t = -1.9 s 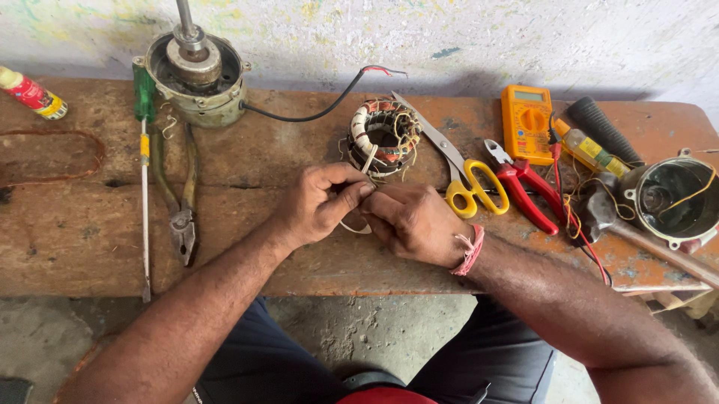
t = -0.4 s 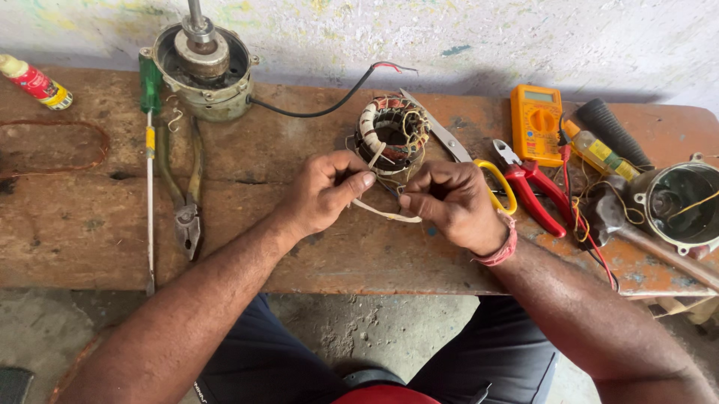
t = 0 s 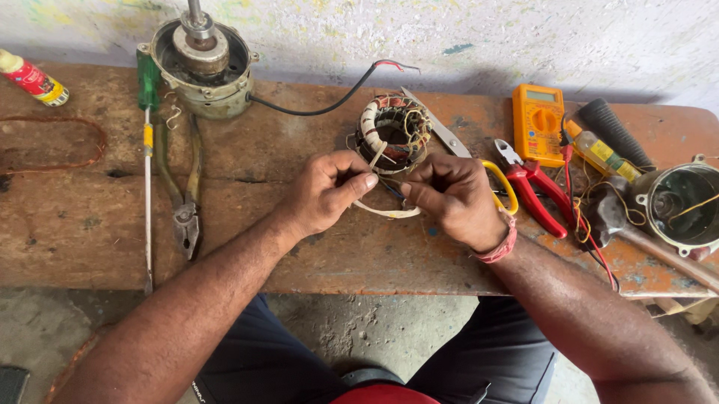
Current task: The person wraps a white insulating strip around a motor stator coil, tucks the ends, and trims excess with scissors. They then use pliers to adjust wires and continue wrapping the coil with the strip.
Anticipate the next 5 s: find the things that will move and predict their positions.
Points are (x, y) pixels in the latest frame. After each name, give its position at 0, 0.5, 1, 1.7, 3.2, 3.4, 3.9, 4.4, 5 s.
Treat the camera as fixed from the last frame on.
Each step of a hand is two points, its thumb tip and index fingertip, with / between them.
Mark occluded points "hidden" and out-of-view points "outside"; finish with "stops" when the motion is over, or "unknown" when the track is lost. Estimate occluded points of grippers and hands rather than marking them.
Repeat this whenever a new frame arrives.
white insulating strip: (366, 202) (363, 196) (368, 202) (367, 200) (405, 149) (410, 140) (413, 138) (413, 153) (411, 153)
left hand: (373, 181)/(368, 187) (370, 174)/(361, 171) (371, 176)/(360, 168) (372, 177)/(368, 169) (390, 137)/(398, 123) (396, 144)/(395, 127) (390, 133)/(389, 131) stops
right hand: (405, 189)/(412, 193) (396, 180)/(411, 179) (412, 159)/(418, 151) (396, 140)/(388, 137) (408, 131)/(410, 120) (408, 127)/(412, 119) (404, 126)/(410, 114) (400, 136)/(401, 130) (408, 136)/(412, 132)

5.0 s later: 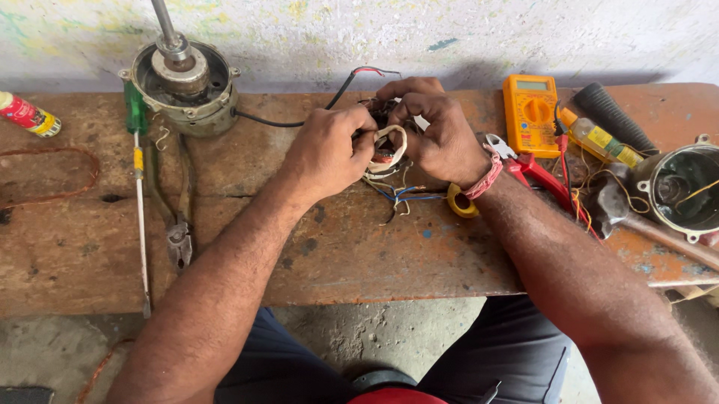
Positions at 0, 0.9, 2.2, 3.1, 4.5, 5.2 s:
white insulating strip: (395, 153) (392, 155) (383, 138) (379, 184) (368, 169) (387, 153)
left hand: (374, 134)/(369, 132) (371, 135)/(375, 134) (369, 140)/(369, 132) (369, 172)/(377, 165) (361, 169)/(349, 159) (366, 163)/(365, 144)
right hand: (391, 136)/(394, 131) (391, 149)/(390, 140) (390, 149)/(393, 143) (390, 142)/(373, 129) (382, 169)/(365, 158) (386, 160)/(382, 153)

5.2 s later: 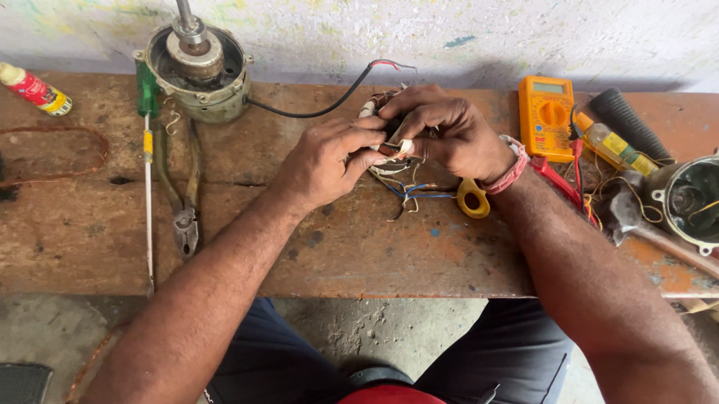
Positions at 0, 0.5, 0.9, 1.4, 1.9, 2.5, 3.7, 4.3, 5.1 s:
white insulating strip: (402, 147) (400, 149) (392, 143) (389, 143) (390, 140) (393, 131) stops
left hand: (380, 157)/(381, 137) (379, 152)/(375, 144) (376, 149)/(376, 139) (380, 152)/(379, 140) (386, 153)/(380, 139) (385, 155)/(374, 143) (396, 182)/(388, 141) (396, 176)/(388, 122) (380, 164)/(386, 133)
right hand: (401, 154)/(398, 147) (397, 156)/(398, 152) (395, 176)/(388, 163) (395, 174)/(385, 166) (407, 176)/(402, 178) (422, 113)/(419, 115) (400, 59)/(409, 79) (407, 52)/(416, 75) (419, 46)/(423, 70)

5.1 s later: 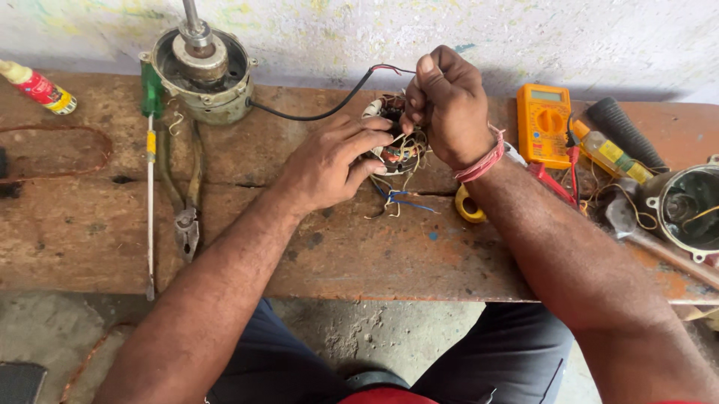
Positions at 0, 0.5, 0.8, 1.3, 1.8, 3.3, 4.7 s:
white insulating strip: (400, 136) (411, 149) (386, 170) (420, 202) (424, 105) (420, 118) (424, 121)
left hand: (382, 169)/(389, 140) (379, 161)/(383, 144) (382, 157)/(385, 141) (401, 184)/(406, 170) (442, 119)/(409, 113) (391, 134)/(392, 133) (393, 135)/(393, 129)
right hand: (424, 57)/(427, 80) (406, 152)/(414, 164) (375, 218)/(382, 209) (419, 208)/(415, 199) (413, 145)/(425, 120) (415, 119)/(425, 109) (411, 133)/(427, 116)

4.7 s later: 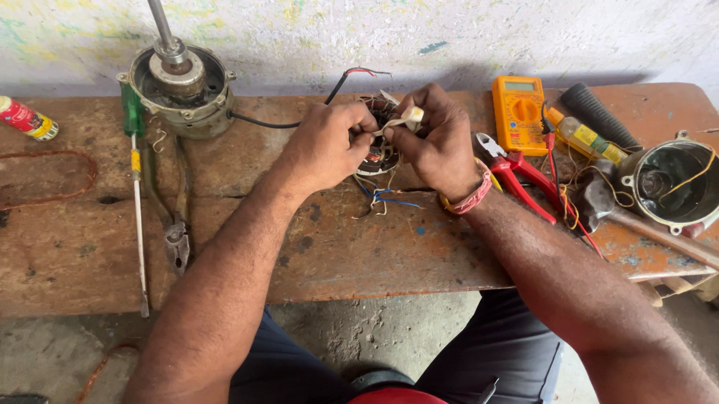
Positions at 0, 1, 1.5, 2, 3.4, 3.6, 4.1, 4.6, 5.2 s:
white insulating strip: (400, 120) (398, 119) (398, 123) (404, 129) (381, 218) (384, 214) (363, 185) (369, 172) (378, 169)
left hand: (371, 136)/(370, 130) (378, 140)/(376, 129) (374, 128)/(377, 112) (374, 137)/(377, 137) (374, 207)/(380, 204) (385, 213)/(382, 210) (356, 184)/(353, 194) (356, 186)/(357, 188) (371, 187)/(378, 190)
right hand: (388, 132)/(402, 115) (386, 132)/(398, 110) (391, 134)/(401, 112) (402, 143)/(407, 123) (389, 190)/(379, 175) (386, 209)/(376, 197) (368, 213)/(374, 192) (365, 213)/(378, 200) (380, 226)/(384, 215)

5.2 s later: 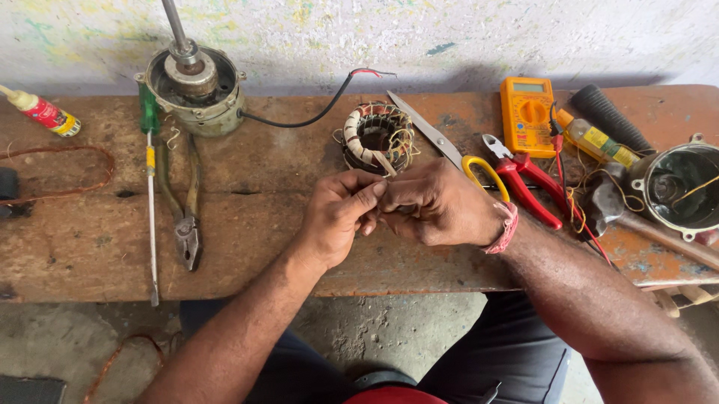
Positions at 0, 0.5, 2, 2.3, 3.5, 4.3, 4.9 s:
white insulating strip: (385, 168) (389, 168) (383, 177) (378, 174) (389, 191) (376, 177) (377, 192)
left hand: (379, 186)/(386, 189) (381, 179)/(389, 187) (381, 173)/(379, 185) (379, 180)/(374, 187) (373, 185)/(371, 190) (373, 187)/(368, 187) (372, 185)/(368, 184)
right hand: (386, 224)/(390, 213) (389, 216)/(383, 206) (388, 274)/(395, 263) (395, 217)/(406, 214) (422, 179)/(424, 187) (385, 178)/(397, 172) (398, 138)/(388, 127)

